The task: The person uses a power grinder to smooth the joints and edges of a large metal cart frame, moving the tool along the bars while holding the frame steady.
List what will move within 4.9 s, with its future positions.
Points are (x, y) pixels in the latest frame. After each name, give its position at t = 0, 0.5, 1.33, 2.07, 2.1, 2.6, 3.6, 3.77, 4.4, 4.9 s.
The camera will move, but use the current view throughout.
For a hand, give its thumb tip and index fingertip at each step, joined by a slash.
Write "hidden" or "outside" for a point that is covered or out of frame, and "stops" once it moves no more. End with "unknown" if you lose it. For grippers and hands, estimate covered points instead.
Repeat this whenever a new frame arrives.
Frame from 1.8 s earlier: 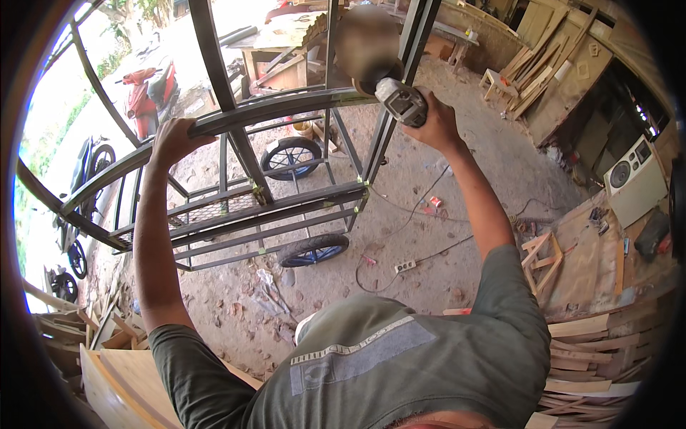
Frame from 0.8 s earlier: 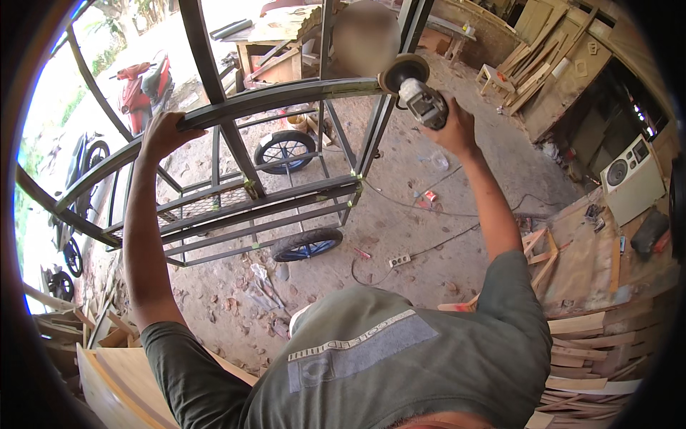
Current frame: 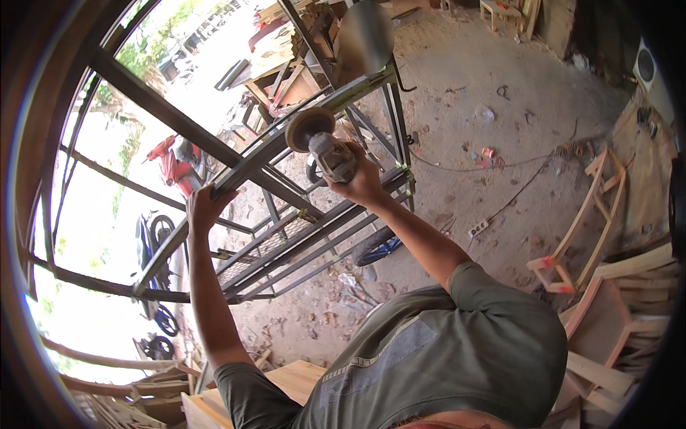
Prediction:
gray corded angle grinder: (329, 153) (318, 149) (376, 140) (383, 135) (385, 134) (389, 164) (330, 163) (357, 142) (396, 138) (398, 129)
right hand: (328, 178)/(343, 142) (309, 177)/(335, 145) (364, 162)/(388, 135) (379, 156)/(395, 126) (381, 154)/(398, 125) (378, 171)/(387, 157) (365, 140)/(347, 134) (392, 118)/(374, 112) (380, 139)/(395, 133) (381, 133)/(402, 128)

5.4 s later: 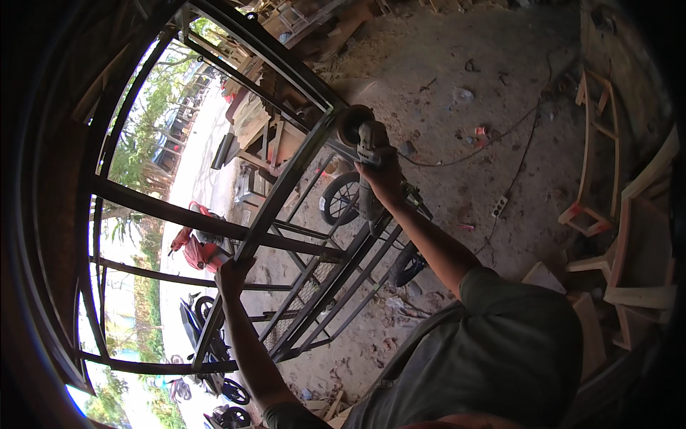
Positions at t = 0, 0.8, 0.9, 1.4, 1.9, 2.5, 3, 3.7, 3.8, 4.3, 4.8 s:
gray corded angle grinder: (371, 153) (376, 143) (374, 144) (375, 132) (385, 131) (399, 123) (415, 99) (346, 102) (345, 106) (332, 99) (336, 107)
left hand: (254, 261)/(244, 260) (254, 260)/(243, 263) (254, 262)/(241, 266) (255, 262)/(244, 268) (255, 260)/(243, 270) (259, 258)/(242, 270) (263, 263)/(251, 271) (271, 283)/(262, 286) stops
right hand: (357, 163)/(376, 150) (363, 155)/(382, 141) (362, 156)/(381, 141) (365, 146)/(382, 129) (372, 143)/(390, 127) (385, 136)/(402, 119) (407, 129)/(423, 92) (376, 112)/(337, 83) (372, 113)/(336, 87) (358, 107)/(324, 78) (360, 114)/(330, 89)

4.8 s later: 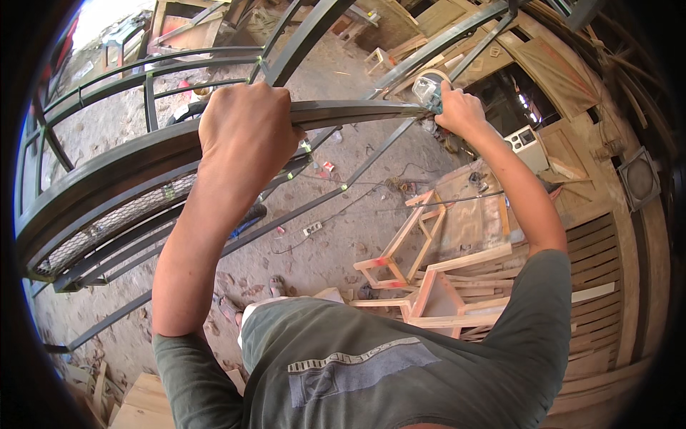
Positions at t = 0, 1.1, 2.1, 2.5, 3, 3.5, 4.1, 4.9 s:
gray corded angle grinder: (435, 97) (448, 109) (446, 115) (455, 149) (413, 152) (403, 147) (417, 145) (409, 140)
left hand: (299, 136)/(267, 125) (279, 120)/(247, 109) (268, 127)/(226, 111) (267, 126)/(226, 114) (259, 127)/(216, 115) (251, 131)/(210, 118) (240, 125)/(203, 111) (241, 128)/(203, 115)
right hand: (443, 115)/(451, 93) (430, 93)/(429, 90) (427, 93)/(421, 91) (448, 138)/(444, 129) (409, 148)/(417, 147) (403, 146)/(403, 142) (428, 134)/(409, 132) (403, 141)/(411, 139)

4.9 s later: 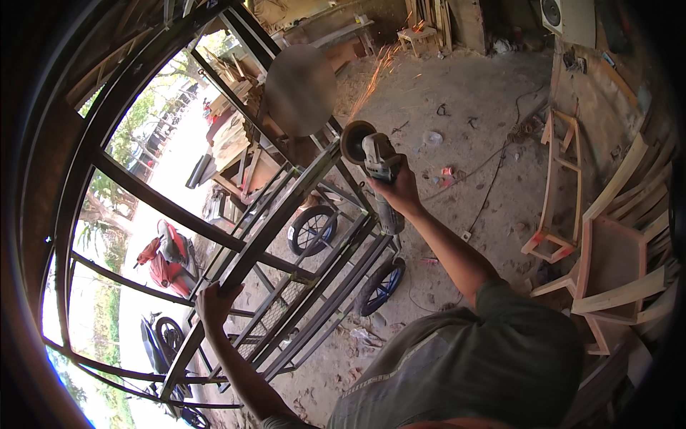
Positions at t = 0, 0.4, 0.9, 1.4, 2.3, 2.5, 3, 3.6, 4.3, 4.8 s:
gray corded angle grinder: (381, 166) (387, 163) (375, 139) (373, 124) (332, 144) (346, 138) (372, 153) (356, 224) (355, 212) (369, 194)
left hand: (242, 287)/(225, 292) (242, 285)/(226, 290) (245, 284)/(227, 294) (245, 281)/(230, 289) (245, 277)/(231, 282) (245, 276)/(230, 283) (246, 274)/(229, 280) (229, 287)/(222, 285) (231, 300)/(221, 294) (229, 301)/(221, 298)
right hand: (371, 178)/(388, 159) (376, 177)/(394, 159) (381, 158)/(390, 125) (389, 146)/(385, 109) (304, 164)/(319, 141) (315, 155)/(334, 131) (377, 179)/(385, 140) (363, 247)/(368, 212) (361, 236)/(366, 199) (369, 218)/(378, 186)

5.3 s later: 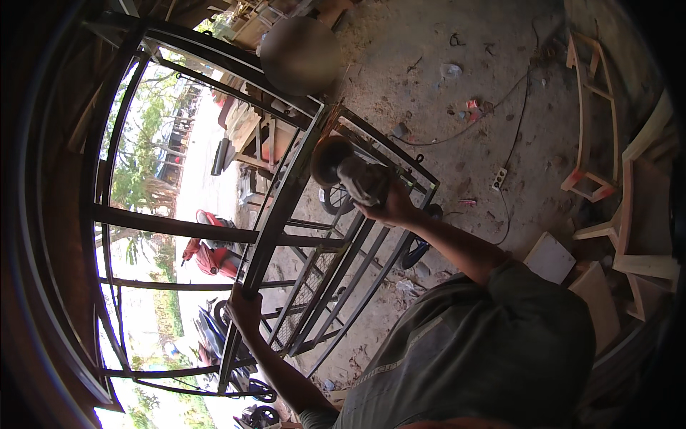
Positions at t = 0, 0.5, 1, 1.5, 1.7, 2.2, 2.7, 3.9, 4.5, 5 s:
gray corded angle grinder: (359, 178) (357, 207) (317, 207) (325, 183) (328, 213) (301, 217) (297, 210) (307, 210) (298, 213) (303, 209)
left hand: (253, 295)/(246, 294) (249, 279)/(243, 279) (245, 267)/(240, 268) (245, 270)/(240, 271) stops
right hand: (358, 206)/(367, 169) (355, 194)/(350, 189) (327, 176)/(311, 183) (338, 153)/(317, 158) (335, 183)/(321, 191) (301, 246)/(308, 219) (293, 235)/(301, 203) (305, 233)/(301, 199) (301, 238)/(303, 207) (302, 235)/(308, 203)

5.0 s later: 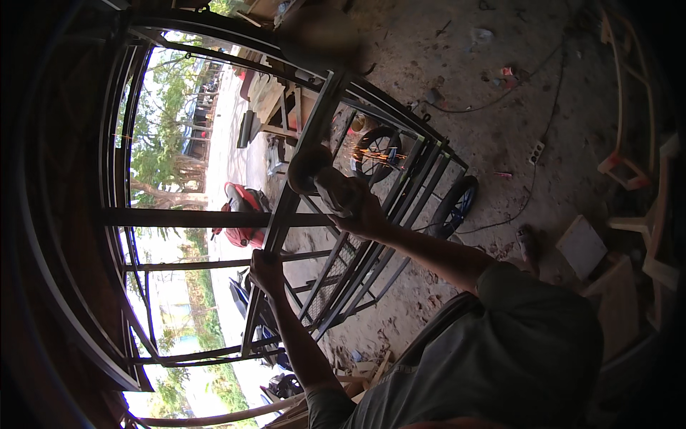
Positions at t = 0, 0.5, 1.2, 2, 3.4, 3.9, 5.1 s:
gray corded angle grinder: (333, 188) (330, 191) (320, 187) (321, 187) (507, 184) (502, 179) (441, 172)
left hand: (275, 252)/(267, 257) (274, 252)/(267, 256) (275, 251)/(266, 253) (273, 249)/(267, 251) (291, 242)/(268, 244) (414, 204)/(398, 198) (427, 215)/(418, 223)
right hand: (333, 217)/(338, 182) (329, 221)/(335, 185) (323, 216)/(330, 179) (328, 218)/(332, 179) (506, 207)/(514, 177) (492, 192)/(506, 168) (434, 183)/(456, 155)

